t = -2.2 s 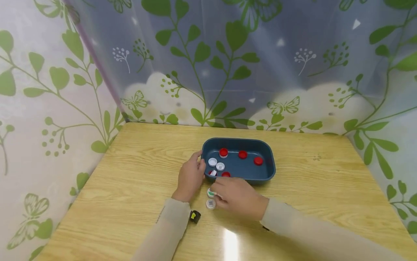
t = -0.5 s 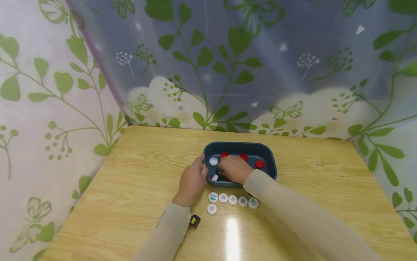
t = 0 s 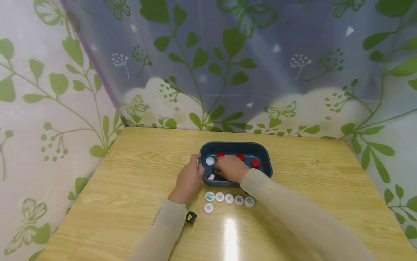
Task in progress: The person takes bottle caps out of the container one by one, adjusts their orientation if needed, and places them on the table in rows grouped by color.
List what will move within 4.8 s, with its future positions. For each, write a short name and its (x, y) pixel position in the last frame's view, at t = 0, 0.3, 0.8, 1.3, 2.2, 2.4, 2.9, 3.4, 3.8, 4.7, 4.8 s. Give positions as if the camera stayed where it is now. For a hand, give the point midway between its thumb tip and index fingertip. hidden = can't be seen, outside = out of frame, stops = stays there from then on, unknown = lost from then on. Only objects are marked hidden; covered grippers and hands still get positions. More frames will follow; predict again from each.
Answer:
white bottle cap with small gray code: hidden (220, 166) (217, 204) (219, 217) (216, 210) stops
white bottle cap with teal lettering: (211, 177) (211, 177) (211, 177) (211, 177) (211, 177) (211, 177) (211, 177) (210, 177) (210, 174) (244, 163) (246, 164)
right hand: (215, 171) (216, 164) (215, 200) (221, 215) (223, 215) (221, 209) (211, 173) (210, 174) (210, 173) (238, 165) (239, 166)

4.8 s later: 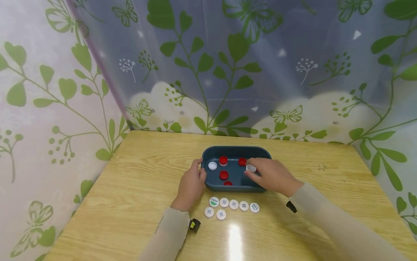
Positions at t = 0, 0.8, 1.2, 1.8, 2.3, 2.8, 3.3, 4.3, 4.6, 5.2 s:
white bottle cap with teal lettering: (251, 168) (237, 200) (234, 222) (233, 220) (231, 216) hidden hidden (233, 215) stops
right hand: (244, 170) (233, 199) (231, 219) (232, 219) (231, 215) (221, 218) (211, 217) (214, 162) (211, 163) (211, 165)

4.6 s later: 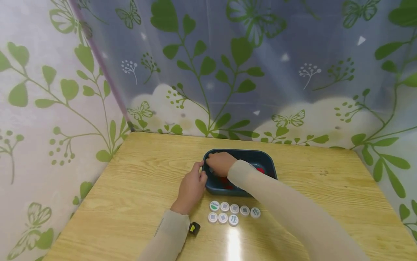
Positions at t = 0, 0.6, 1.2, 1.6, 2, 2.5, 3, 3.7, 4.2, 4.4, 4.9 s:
plain white bottle cap: (214, 167) (214, 166) (214, 164) (228, 189) (247, 228) (248, 231) (245, 225) (245, 221) stops
right hand: (211, 166) (212, 168) (215, 165) (225, 188) (244, 224) (248, 229) (246, 225) (246, 222) (245, 207) (243, 187) (235, 165)

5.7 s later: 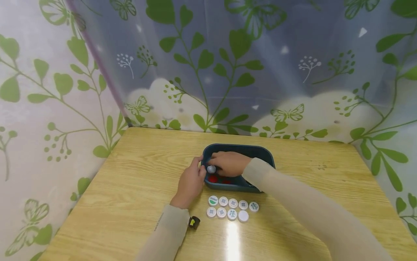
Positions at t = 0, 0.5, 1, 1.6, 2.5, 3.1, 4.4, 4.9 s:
white bottle cap with red logo: (211, 169) (209, 172) (212, 173) (253, 175) (258, 204) (261, 225) (257, 222) (255, 218)
right hand: (213, 168) (211, 173) (213, 173) (251, 180) (268, 223) (254, 222) (258, 220) (256, 218)

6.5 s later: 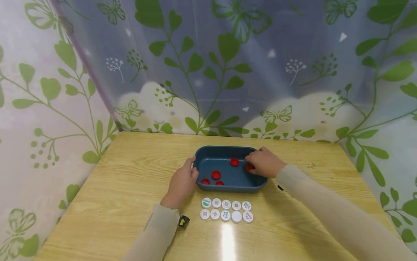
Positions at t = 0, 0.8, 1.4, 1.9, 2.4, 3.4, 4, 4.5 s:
red bottle cap: (250, 167) (245, 165) (244, 164) (233, 164) (206, 235) (203, 228) stops
right hand: (248, 168) (241, 166) (242, 165) (232, 166) (207, 231) (207, 236) (212, 217) (233, 165)

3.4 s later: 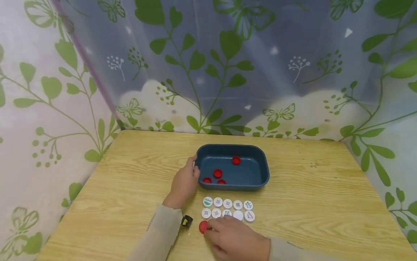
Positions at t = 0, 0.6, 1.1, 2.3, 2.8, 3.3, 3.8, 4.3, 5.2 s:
red bottle cap: (236, 160) (236, 160) (236, 161) (239, 162) (247, 164) hidden hidden hidden (242, 159)
right hand: (208, 236) (214, 217) (234, 164) (233, 163) (242, 165) (241, 165) (239, 162) stops

